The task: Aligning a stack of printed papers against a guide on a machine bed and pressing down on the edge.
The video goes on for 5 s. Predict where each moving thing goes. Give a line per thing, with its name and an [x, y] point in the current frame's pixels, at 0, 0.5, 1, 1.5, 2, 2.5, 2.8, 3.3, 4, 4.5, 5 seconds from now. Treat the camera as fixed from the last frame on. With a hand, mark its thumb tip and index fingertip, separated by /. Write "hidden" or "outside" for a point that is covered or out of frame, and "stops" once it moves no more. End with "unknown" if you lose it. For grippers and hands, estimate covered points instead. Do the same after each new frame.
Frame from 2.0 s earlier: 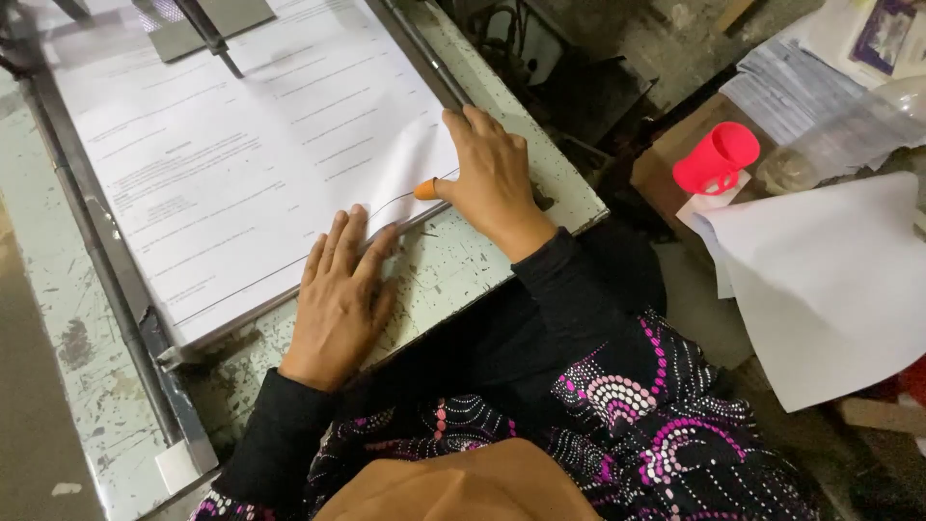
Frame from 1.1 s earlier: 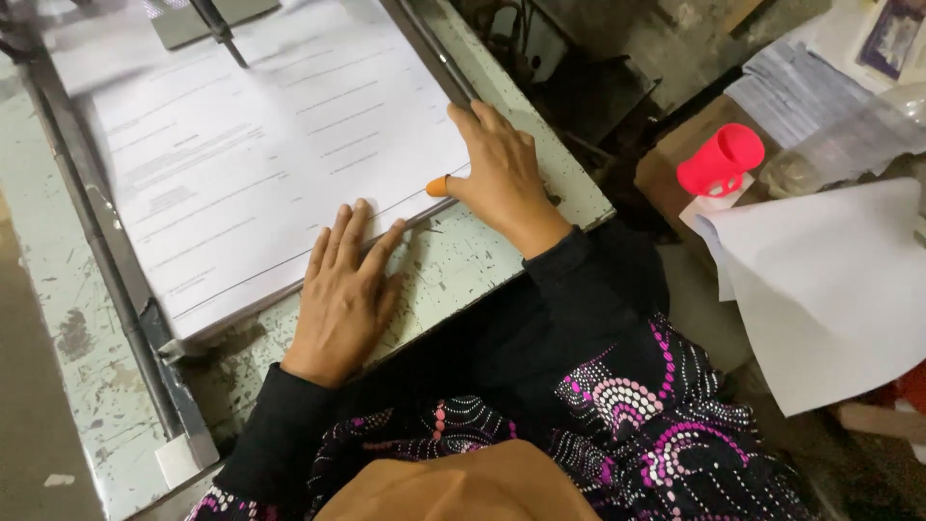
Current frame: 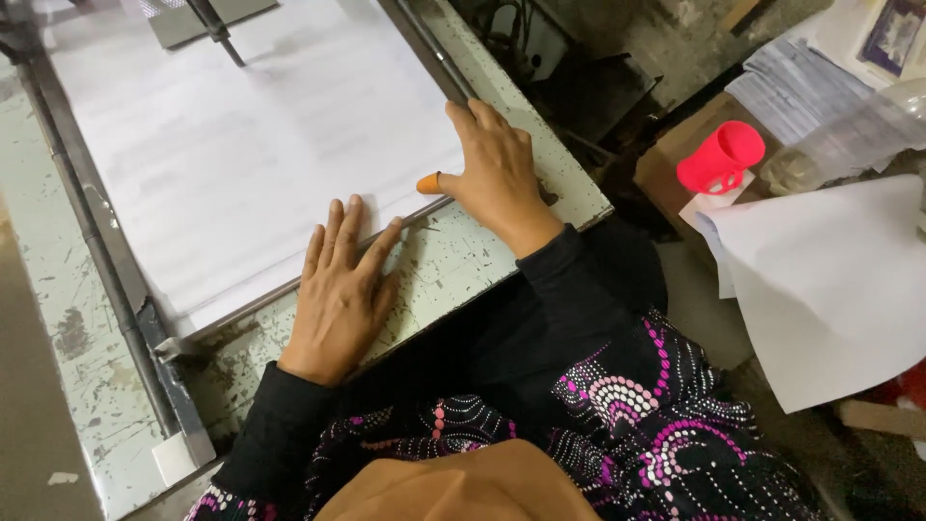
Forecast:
right hand: [434, 180]/[451, 107] [429, 182]/[452, 107] [433, 181]/[453, 109] [439, 183]/[450, 111] [425, 185]/[448, 104] [421, 187]/[451, 108] [429, 187]/[450, 106] [427, 187]/[450, 103] [427, 188]/[448, 104] [417, 187]/[453, 107] [436, 184]/[463, 102]

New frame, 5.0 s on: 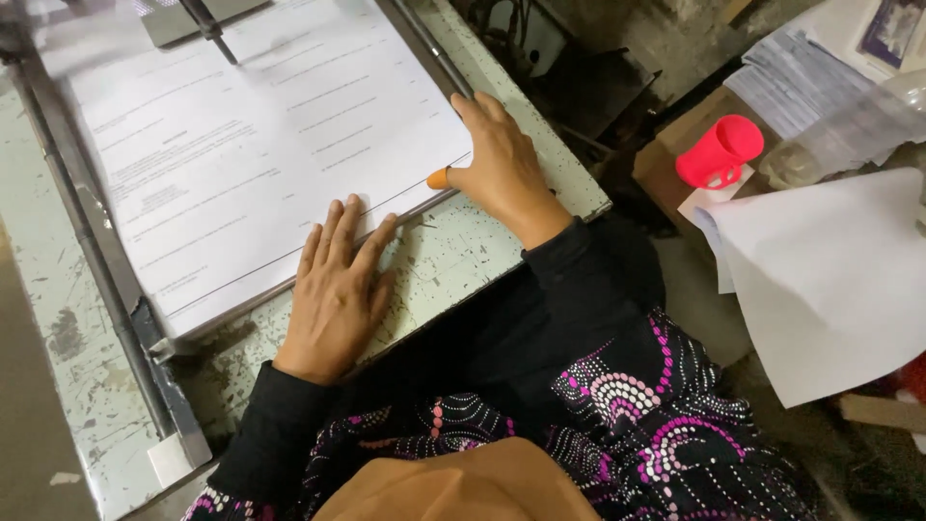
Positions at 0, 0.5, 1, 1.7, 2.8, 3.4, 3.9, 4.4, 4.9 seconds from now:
right hand: [432, 180]/[458, 97] [419, 184]/[459, 98] [432, 182]/[458, 97] [427, 182]/[461, 97] [428, 184]/[457, 98] [428, 183]/[457, 98] [413, 184]/[456, 103] stops

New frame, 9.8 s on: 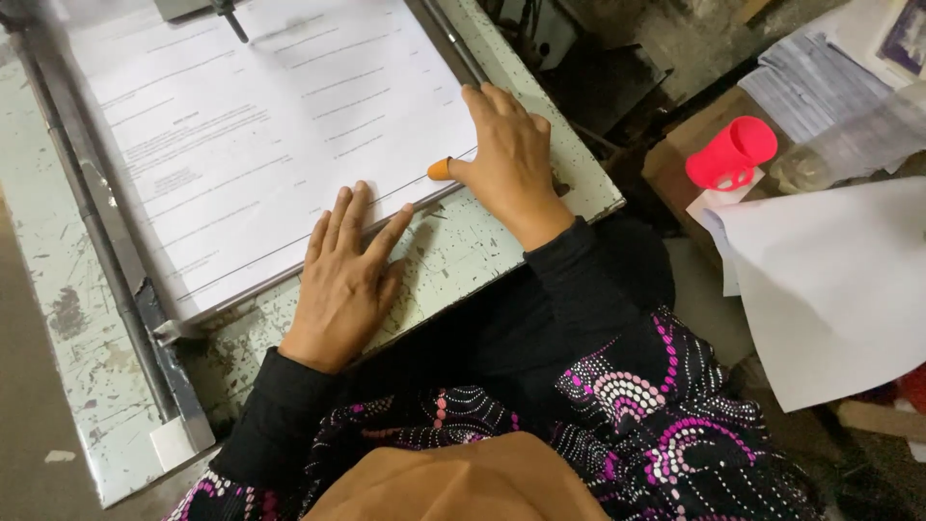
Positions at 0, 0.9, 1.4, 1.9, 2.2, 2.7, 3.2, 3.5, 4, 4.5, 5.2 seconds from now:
right hand: [431, 172]/[467, 91] [422, 172]/[466, 90] [427, 172]/[466, 91] [432, 174]/[465, 92] [424, 170]/[468, 90] [434, 174]/[464, 93] [451, 167]/[471, 96] [450, 168]/[471, 93] [434, 173]/[463, 93] stops

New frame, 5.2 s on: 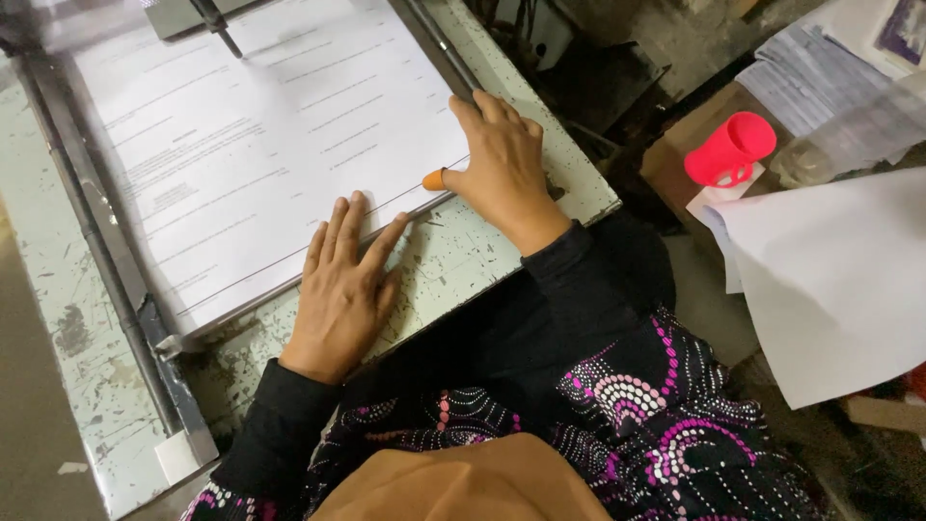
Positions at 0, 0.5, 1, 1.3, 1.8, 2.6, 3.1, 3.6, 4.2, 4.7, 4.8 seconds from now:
stack of printed paper sheets: [260, 133] [259, 133] [253, 134] [251, 127] [243, 137] [237, 146] stops
right hand: [428, 182]/[454, 100] [427, 182]/[453, 100] [422, 182]/[454, 99] [422, 182]/[457, 104] [415, 181]/[444, 102] stops

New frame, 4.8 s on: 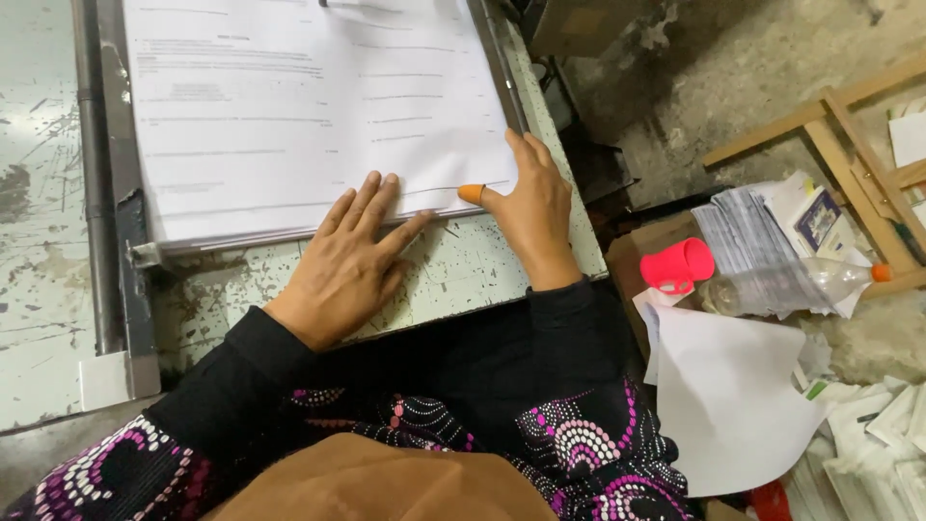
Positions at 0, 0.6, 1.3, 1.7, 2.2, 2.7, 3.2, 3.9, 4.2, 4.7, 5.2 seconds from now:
stack of printed paper sheets: [313, 87] [314, 88] [317, 89] [314, 89] [315, 88] [319, 90] [326, 89] [346, 81] [354, 81] stops
left hand: [405, 265]/[430, 213] [404, 263]/[433, 213] [402, 264]/[433, 211] [404, 264]/[430, 213] [403, 264]/[434, 212] [406, 265]/[435, 213] [415, 266]/[443, 214] [420, 266]/[447, 216] stops
right hand: [459, 189]/[510, 132] [457, 191]/[510, 133] [461, 194]/[511, 133] [459, 192]/[509, 133] [460, 190]/[512, 131] [460, 190]/[513, 134] [466, 189]/[515, 126] [482, 192]/[522, 135] stops

